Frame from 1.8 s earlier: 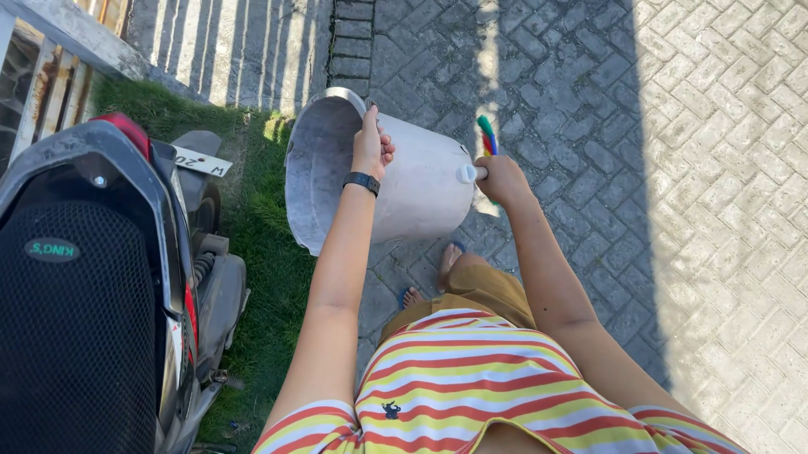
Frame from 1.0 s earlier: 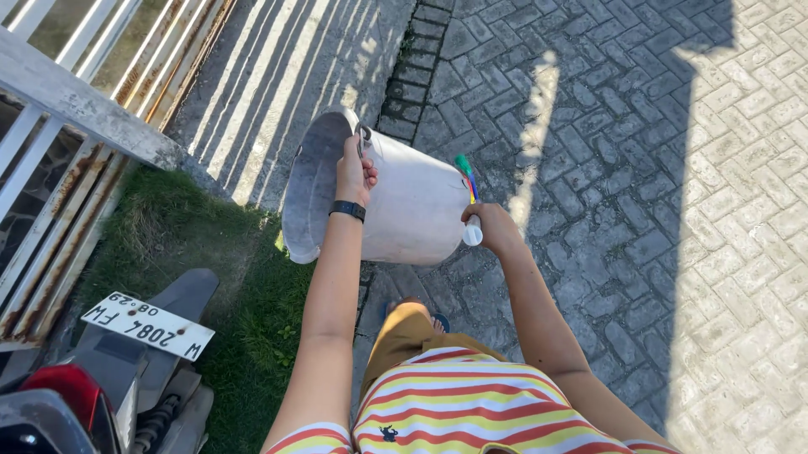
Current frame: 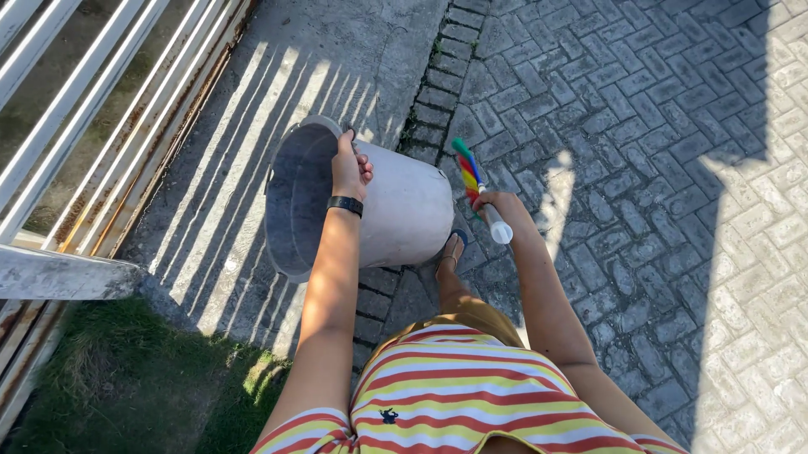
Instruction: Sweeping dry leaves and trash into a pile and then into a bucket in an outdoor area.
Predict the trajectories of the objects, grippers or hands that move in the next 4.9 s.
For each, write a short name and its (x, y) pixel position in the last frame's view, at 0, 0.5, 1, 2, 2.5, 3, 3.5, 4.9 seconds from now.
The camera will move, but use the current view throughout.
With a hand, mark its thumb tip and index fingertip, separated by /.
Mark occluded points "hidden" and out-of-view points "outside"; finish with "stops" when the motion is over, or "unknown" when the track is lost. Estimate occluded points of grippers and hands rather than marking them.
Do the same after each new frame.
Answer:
gray plastic bucket: (362, 204) (371, 83) outside outside outside outside outside outside
broom with multicolored bristles: (484, 199) (487, 47) outside outside outside outside outside outside
left hand: (349, 132)/(358, 152) outside/(360, 6) outside outside outside outside outside outside
right hand: (483, 216)/(476, 210) (488, 59)/(482, 59) outside outside outside outside outside outside

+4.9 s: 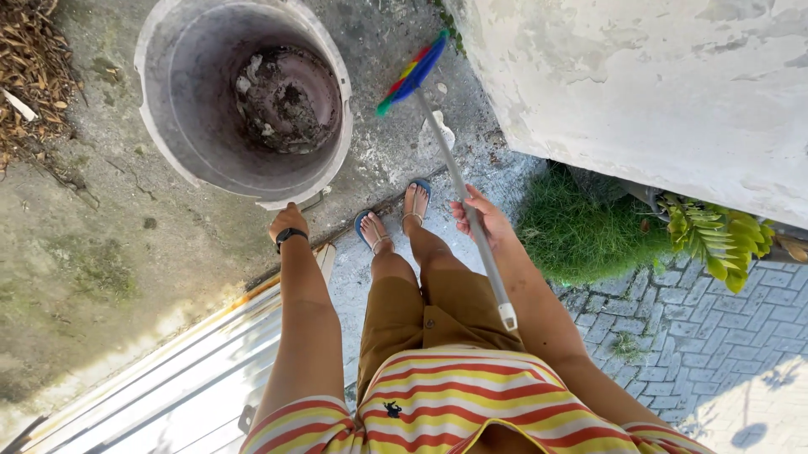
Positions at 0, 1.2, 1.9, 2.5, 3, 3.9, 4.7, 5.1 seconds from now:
broom with multicolored bristles: (457, 179) (481, 259) (502, 265) (518, 278) (532, 288) (555, 293) (503, 190) (469, 106)
left hand: (295, 214)/(291, 210) (438, 248)/(434, 233) (497, 263)/(498, 252) (518, 269)/(522, 259) (533, 273)/(536, 263) (578, 273)/(591, 262) (516, 188)/(522, 172) (469, 86)/(469, 63)
right hand: (467, 202)/(463, 192) (477, 281)/(478, 271) (493, 283)/(491, 275) (509, 299)/(509, 290) (517, 309)/(518, 301) (532, 312)/(535, 308) (505, 229)/(501, 223) (471, 137)/(473, 141)

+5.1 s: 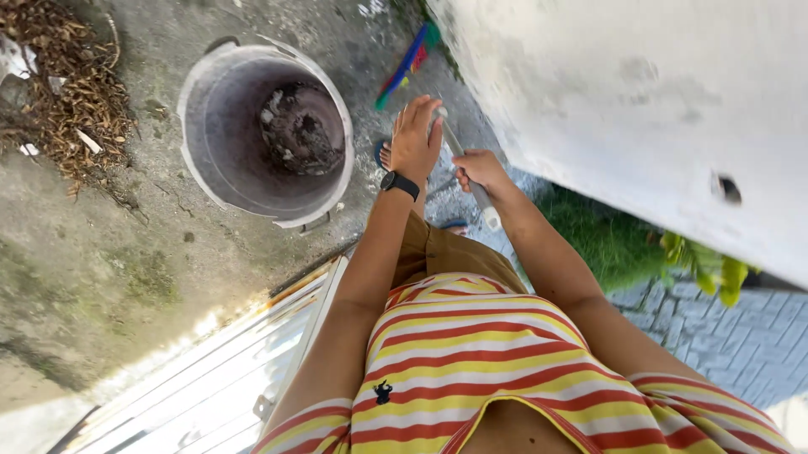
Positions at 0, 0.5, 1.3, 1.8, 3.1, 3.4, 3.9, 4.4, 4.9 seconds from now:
broom with multicolored bristles: (448, 132) (416, 52) (381, 18) (406, 37) outside outside outside outside outside
left hand: (437, 121)/(436, 102) (354, 70)/(348, 52) (342, 7)/outside (342, 13)/outside (304, 5)/outside outside outside outside outside
right hand: (451, 159)/(453, 163) (438, 96)/(436, 100) (408, 67)/(409, 66) (432, 74)/(434, 57) (330, 14)/(329, 11) outside outside outside outside

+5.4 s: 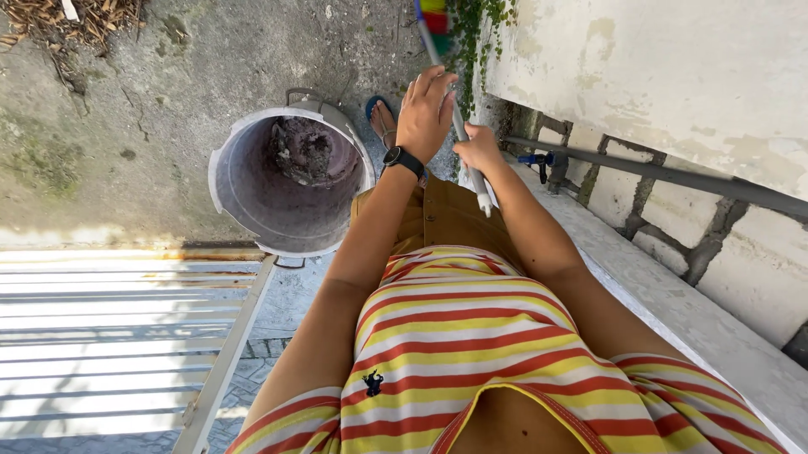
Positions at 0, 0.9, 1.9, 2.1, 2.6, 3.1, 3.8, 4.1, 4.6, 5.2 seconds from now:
broom with multicolored bristles: (454, 107) (475, 83) (422, 62) (454, 93) (419, 86) (360, 86) (372, 43) outside outside outside
left hand: (449, 95)/(451, 77) (440, 89)/(442, 71) (407, 84)/(407, 67) (402, 83)/(403, 67) (378, 83)/(377, 68) (337, 78)/(334, 62) outside outside outside outside
right hand: (458, 148)/(461, 124) (470, 143)/(478, 117) (439, 113)/(439, 88) (463, 161)/(463, 151) (435, 140)/(433, 127) (385, 126)/(381, 108) (454, 24)/(460, 16) outside outside outside

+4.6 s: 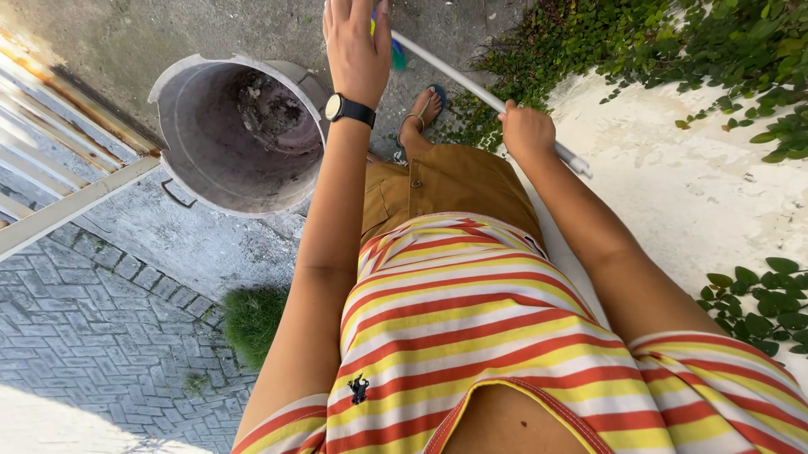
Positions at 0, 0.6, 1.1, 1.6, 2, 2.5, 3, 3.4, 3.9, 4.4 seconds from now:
broom with multicolored bristles: (461, 78) (438, 74) (501, 18) (495, 18) (561, 69) (489, 8) (500, 43) (508, 82) (516, 84) (510, 80)
left hand: (383, 9)/outside (358, 31)/(350, 9) (374, 13)/outside outside outside outside outside outside outside outside
right hand: (500, 118)/(508, 112) (483, 115)/(489, 119) (528, 59)/(533, 50) (524, 53)/(527, 38) (563, 115)/(575, 104) (497, 94)/(505, 87) (483, 113)/(487, 110) (475, 121)/(486, 121) (486, 117)/(493, 116) (477, 121)/(485, 123)

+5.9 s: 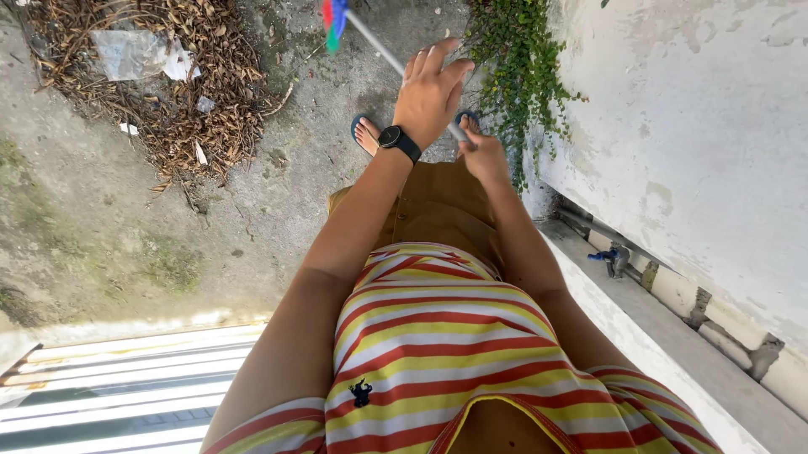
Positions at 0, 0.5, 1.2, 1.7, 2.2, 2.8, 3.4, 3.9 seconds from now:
broom with multicolored bristles: (396, 64) (366, 105) (387, 104) (470, 32) outside outside outside outside
left hand: (457, 79)/(467, 65) (406, 86)/(412, 70) (380, 81)/(384, 66) (359, 52)/(363, 37) outside outside outside outside
right hand: (461, 141)/(465, 129) (421, 153)/(421, 142) (431, 151)/(431, 142) (501, 94)/(508, 79) (485, 16)/(487, 8) (418, 13)/(421, 7) outside outside

